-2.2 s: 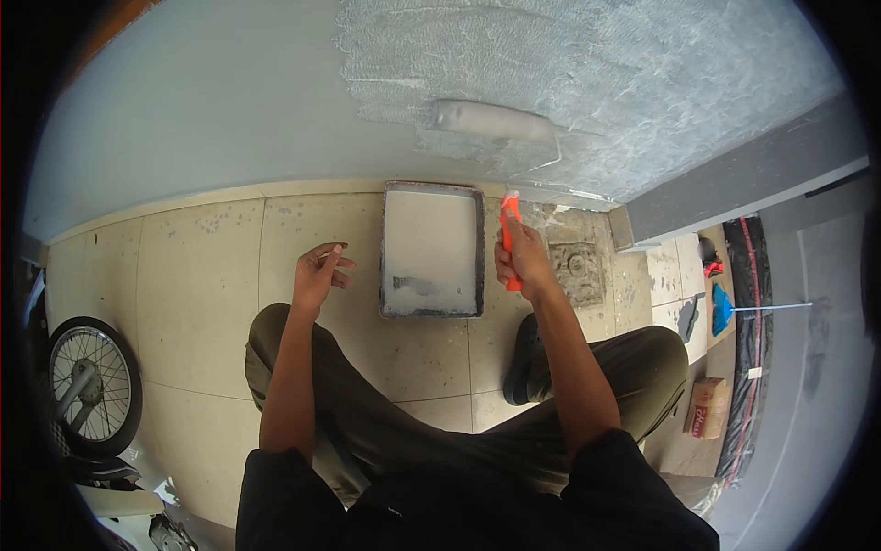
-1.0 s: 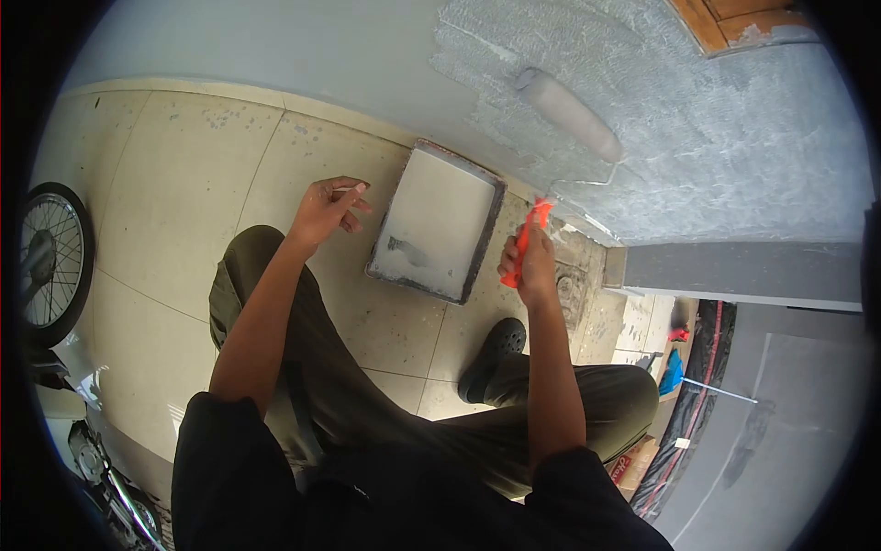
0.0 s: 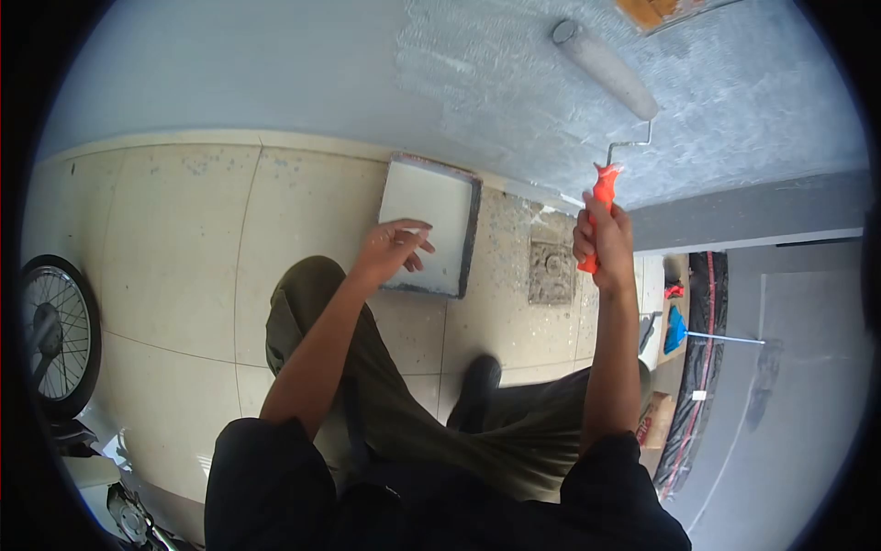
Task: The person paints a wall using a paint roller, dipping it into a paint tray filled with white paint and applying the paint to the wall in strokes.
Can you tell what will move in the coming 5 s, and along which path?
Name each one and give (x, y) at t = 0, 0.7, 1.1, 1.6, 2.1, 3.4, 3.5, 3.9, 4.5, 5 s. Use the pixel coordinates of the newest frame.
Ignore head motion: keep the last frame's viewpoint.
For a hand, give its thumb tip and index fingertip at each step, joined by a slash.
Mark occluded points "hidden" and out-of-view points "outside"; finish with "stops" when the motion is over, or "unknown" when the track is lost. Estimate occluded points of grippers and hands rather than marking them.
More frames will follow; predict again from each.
paint roller with orange handle: (610, 72) (570, 101) (550, 136) (520, 164) (504, 170) (620, 155) (655, 147) (640, 144) (563, 193) (660, 118)
left hand: (424, 232)/(430, 230) (555, 212)/(528, 207) (535, 226)/(528, 232) (501, 234)/(499, 241) (493, 234)/(491, 239) (598, 230)/(593, 234) (625, 228)/(618, 230) (610, 225)/(605, 228) (551, 232)/(549, 239) (625, 211)/(615, 209)
right hand: (594, 194)/(590, 210) (530, 216)/(528, 209) (504, 235)/(504, 229) (490, 243)/(484, 242) (473, 239)/(471, 238) (583, 241)/(578, 233) (614, 239)/(609, 230) (606, 232)/(596, 227) (539, 239)/(532, 243) (606, 222)/(601, 211)

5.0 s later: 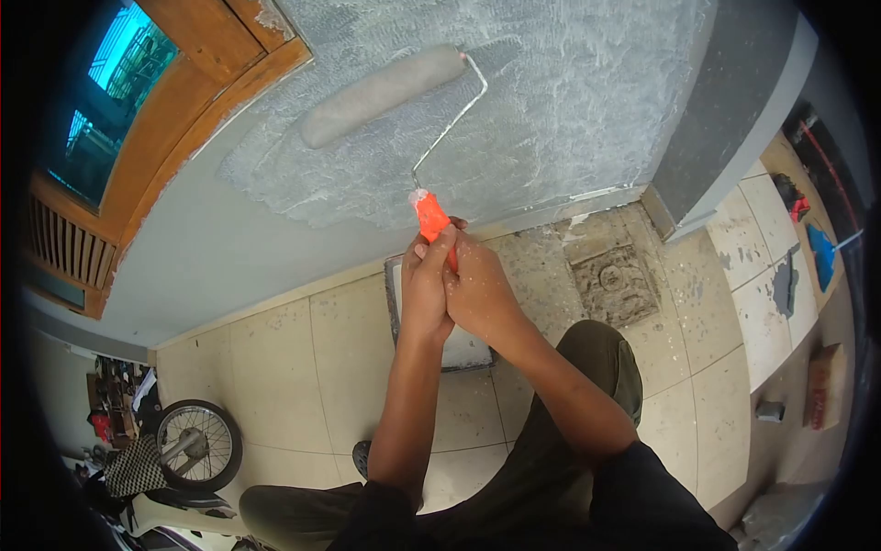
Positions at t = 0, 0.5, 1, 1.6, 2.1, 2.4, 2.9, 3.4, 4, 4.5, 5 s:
paint roller with orange handle: (384, 95) (408, 207) (421, 247) (313, 142) (355, 190) (395, 227) (382, 229) (258, 140) (343, 220) (357, 264) (339, 271)
left hand: (447, 226)/(459, 226) (427, 294)/(437, 295) (430, 297)/(439, 303) (339, 268)/(357, 256) (370, 293)/(385, 293) (397, 301)/(412, 305) (381, 304)/(396, 306) (286, 274)/(305, 253) (344, 304)/(363, 306) (368, 306)/(378, 315) (351, 305)/(361, 317)
right hand: (436, 257)/(436, 245) (415, 306)/(416, 305) (418, 311)/(422, 315) (343, 292)/(355, 267) (370, 314)/(380, 297) (392, 318)/(401, 315) (378, 317)/(388, 313) (292, 299)/(306, 278) (348, 321)/(358, 313) (363, 321)/(367, 329) (352, 314)/(355, 324)

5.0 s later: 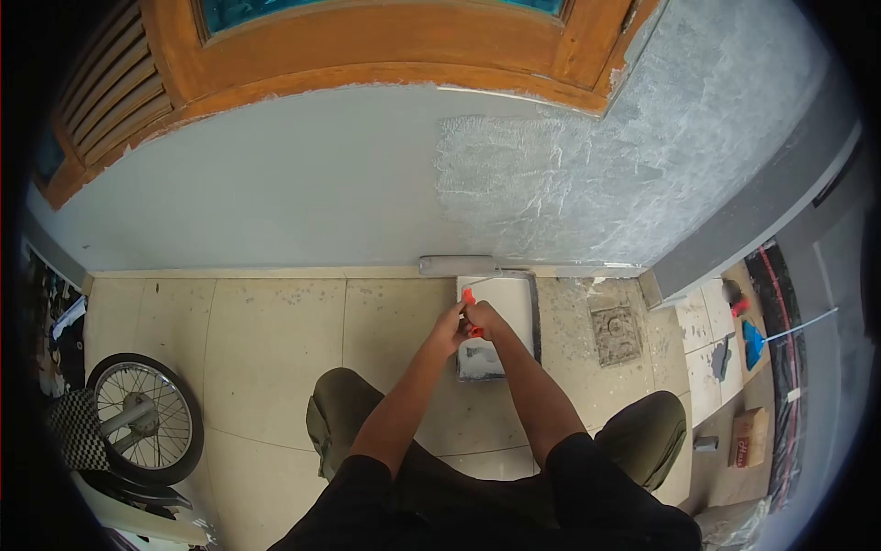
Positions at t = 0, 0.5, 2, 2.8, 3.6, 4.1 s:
paint roller with orange handle: (457, 266) (457, 265) (428, 268) (427, 160) (431, 224) (436, 262)
left hand: (460, 300)/(467, 313) (477, 302)/(474, 310) (427, 309)/(431, 316) (407, 273)/(424, 269) (407, 301)/(420, 301) (418, 311)/(427, 313)
right hand: (461, 308)/(460, 319) (464, 312)/(458, 316) (423, 317)/(420, 326) (406, 292)/(412, 279) (403, 301)/(410, 302) (414, 318)/(416, 323)

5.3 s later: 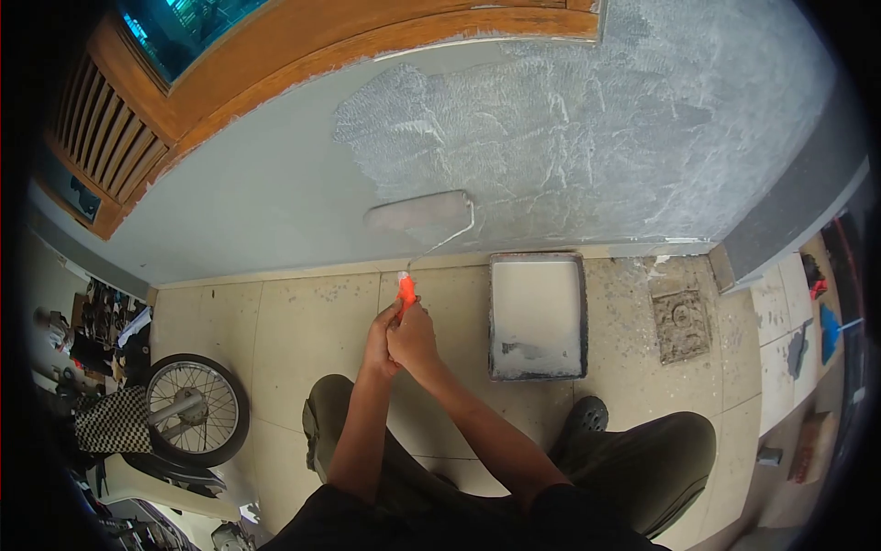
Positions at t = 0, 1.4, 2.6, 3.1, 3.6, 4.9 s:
paint roller with orange handle: (418, 214) (409, 86) (433, 95) (479, 93) (494, 92) (562, 77)
left hand: (398, 301)/(417, 302) (421, 233)/(448, 231) (437, 236)/(462, 240) (491, 231)/(514, 238) (517, 226)/(541, 233) (604, 214)/(615, 227)
right hand: (393, 316)/(408, 307) (423, 269)/(436, 247) (430, 263)/(441, 241) (489, 262)/(490, 254) (513, 252)/(513, 242) (588, 248)/(582, 243)

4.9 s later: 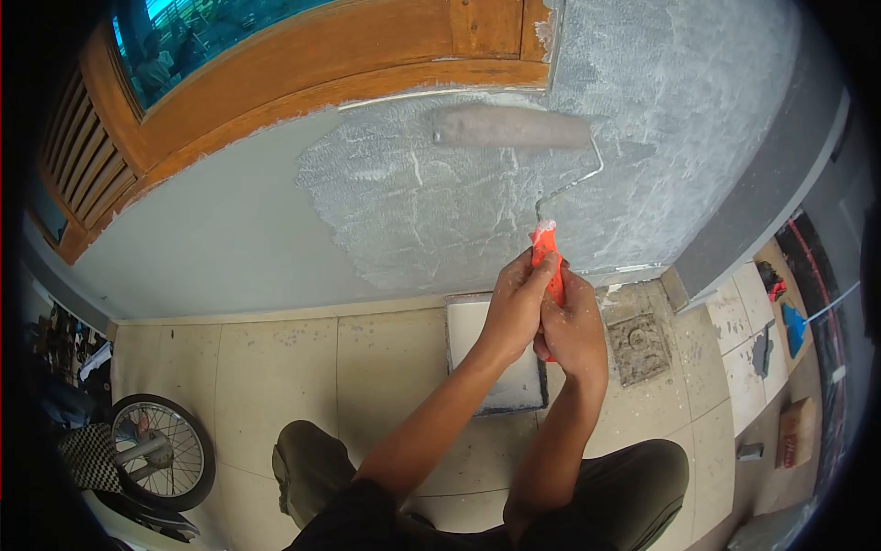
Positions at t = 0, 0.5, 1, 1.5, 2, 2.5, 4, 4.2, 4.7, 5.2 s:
paint roller with orange handle: (512, 128) (518, 127) (510, 155) (450, 177) (351, 172) (292, 184) (255, 183) (266, 169) (263, 153) (281, 165)
left hand: (552, 253)/(563, 264) (562, 252)/(576, 262) (528, 278)/(543, 284) (453, 296)/(470, 300) (362, 292)/(393, 300) (310, 294)/(343, 298) (286, 279)/(315, 288) (289, 285)/(319, 283) (278, 275)/(310, 282) (291, 284)/(323, 288)
right hand: (539, 286)/(532, 281) (551, 289)/(546, 281) (519, 306)/(517, 304) (448, 321)/(450, 311) (373, 325)/(376, 314) (325, 326)/(332, 310) (286, 297)/(295, 303) (295, 310)/(300, 310) (293, 303)/(299, 297) (304, 309)/(311, 301)

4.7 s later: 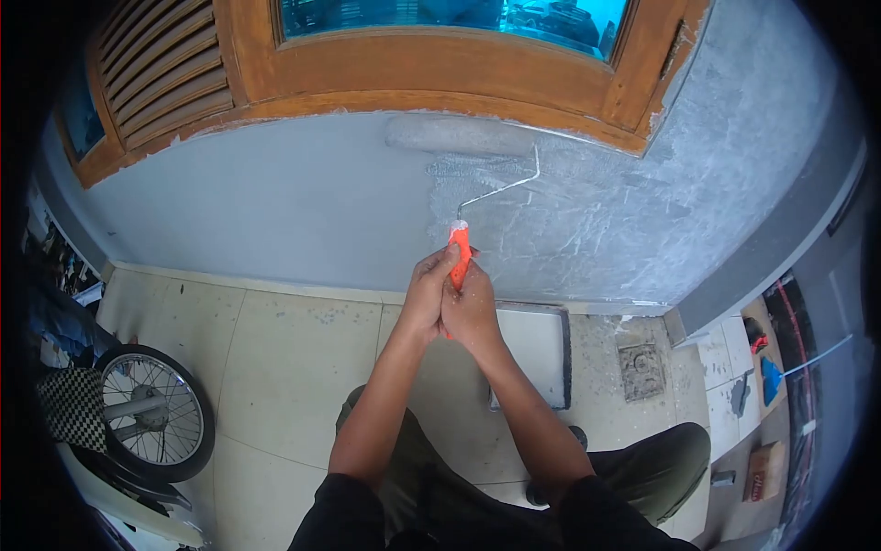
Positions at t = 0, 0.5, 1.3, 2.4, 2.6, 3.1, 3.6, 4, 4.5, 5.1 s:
paint roller with orange handle: (458, 136) (462, 152) (459, 149) (468, 208) (478, 164) (484, 240) (496, 183) (484, 275) (489, 261) (489, 269)
left hand: (456, 245)/(474, 258) (455, 256)/(473, 266) (453, 245)/(472, 259) (457, 287)/(470, 299) (469, 260)/(486, 274) (473, 303)/(484, 319) (485, 275)/(498, 286) (473, 318)/(481, 331) stops
right hand: (447, 273)/(447, 270) (450, 281)/(450, 276) (441, 277)/(444, 272) (451, 311)/(451, 316) (460, 292)/(465, 287) (464, 322)/(463, 326) (472, 303)/(474, 298) (469, 335)/(466, 342) (470, 341)/(471, 342) (469, 344)/(473, 342)

